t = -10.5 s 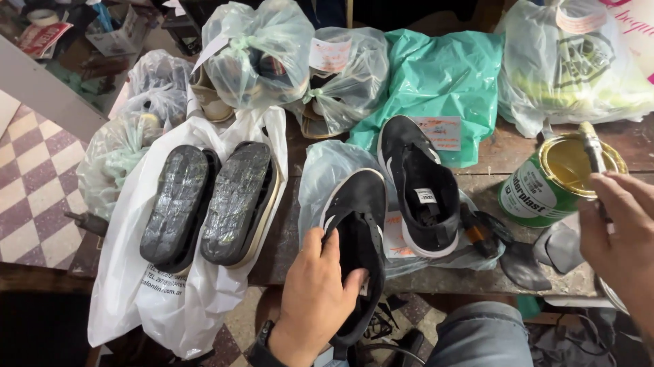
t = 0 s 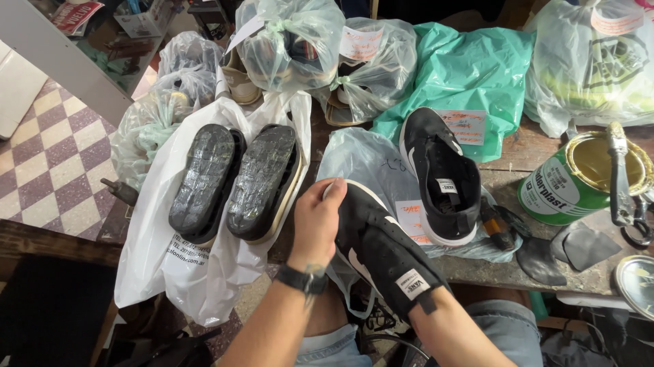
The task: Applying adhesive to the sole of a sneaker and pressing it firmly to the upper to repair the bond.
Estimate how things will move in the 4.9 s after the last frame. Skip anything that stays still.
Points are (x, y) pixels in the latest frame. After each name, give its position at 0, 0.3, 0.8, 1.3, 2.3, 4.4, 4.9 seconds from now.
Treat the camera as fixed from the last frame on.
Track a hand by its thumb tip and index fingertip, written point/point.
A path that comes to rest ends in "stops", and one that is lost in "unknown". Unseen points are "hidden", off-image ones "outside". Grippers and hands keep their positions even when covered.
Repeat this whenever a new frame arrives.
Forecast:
black sneaker with white stripe: (383, 248) (384, 253) (385, 244) (375, 237) (378, 255) (382, 253) (382, 261)
left hand: (347, 181)/(346, 180) (359, 173)/(357, 167) (387, 274)/(387, 269) (399, 285)/(384, 260) (401, 278)/(379, 252) (372, 211)/(353, 217) (364, 214)/(372, 206)

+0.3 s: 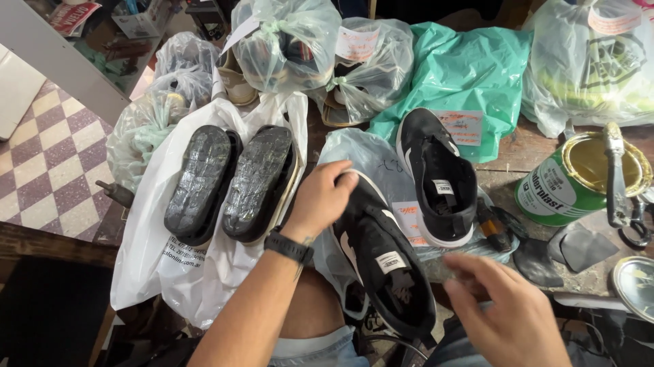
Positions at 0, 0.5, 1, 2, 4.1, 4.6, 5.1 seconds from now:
black sneaker with white stripe: (380, 255) (380, 247) (371, 239) (375, 257) (378, 255) (379, 263) (379, 262)
left hand: (355, 175)/(353, 169) (382, 276)/(382, 272) (394, 288)/(380, 262) (398, 280)/(376, 255) (368, 213)/(349, 219) (361, 216)/(368, 208) (372, 211)/(370, 215)
right hand: (449, 289)/(440, 262) (413, 254)/(404, 224) (399, 230)/(392, 213) unknown

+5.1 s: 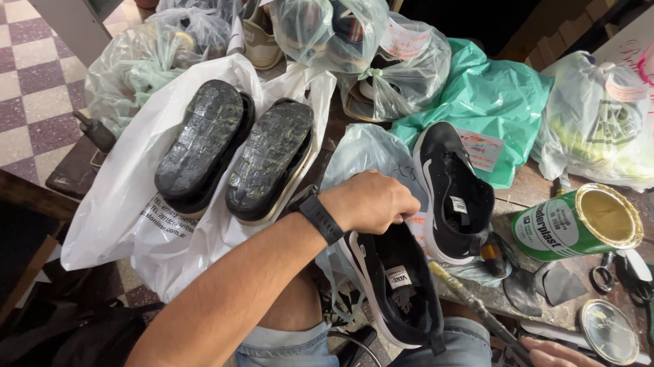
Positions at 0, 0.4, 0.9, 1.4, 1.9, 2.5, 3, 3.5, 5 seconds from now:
black sneaker with white stripe: (393, 267) (394, 256) (390, 257) (401, 252) (406, 251) (409, 251) (400, 249) (396, 246) (392, 245)
black-handled glue brush: hidden (462, 294) (433, 274) (466, 299) (487, 298) (482, 304) (448, 274) (407, 231) hidden
left hand: (395, 213)/(394, 217) (388, 205)/(389, 210) (372, 200)/(380, 214) (386, 230)/(368, 225) (399, 233)/(379, 226) (418, 247)/(389, 248) (396, 253)/(386, 253) (395, 254)/(383, 256) (394, 258)/(385, 258)

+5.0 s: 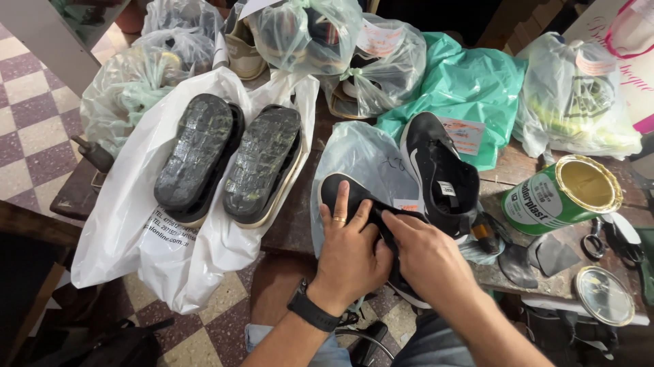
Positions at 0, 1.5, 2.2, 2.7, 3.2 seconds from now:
black sneaker with white stripe: (380, 232) (388, 233) (394, 239) (404, 248) (406, 243)
black-handled glue brush: hidden hidden (395, 227) (443, 251) (609, 173)
left hand: (382, 244)/(375, 246) (392, 241)/(382, 244) (391, 243)/(379, 248) (395, 246)/(380, 254) (393, 240)/(391, 237)
right hand: (403, 239)/(386, 213) (409, 251)/(404, 232) (428, 261)/(405, 233) (486, 299)/(459, 260) (627, 209)/(623, 183)

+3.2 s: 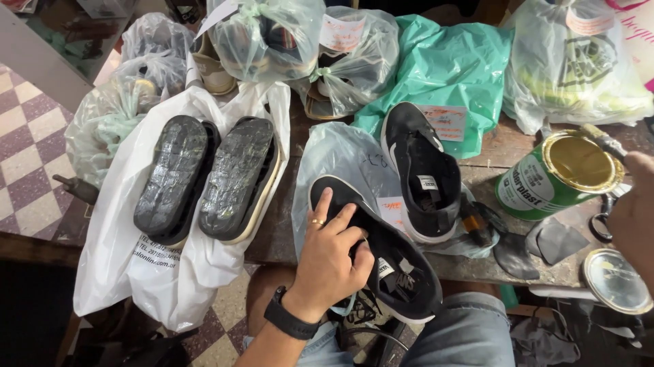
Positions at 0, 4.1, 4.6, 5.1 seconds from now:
black sneaker with white stripe: (378, 248) (322, 260) (301, 254) (311, 268)
black-handled glue brush: (609, 146) (589, 145) stops
right hand: (633, 185)/(626, 155) (356, 274)/(360, 183) (374, 255)/(381, 205) (376, 240)/(371, 214)

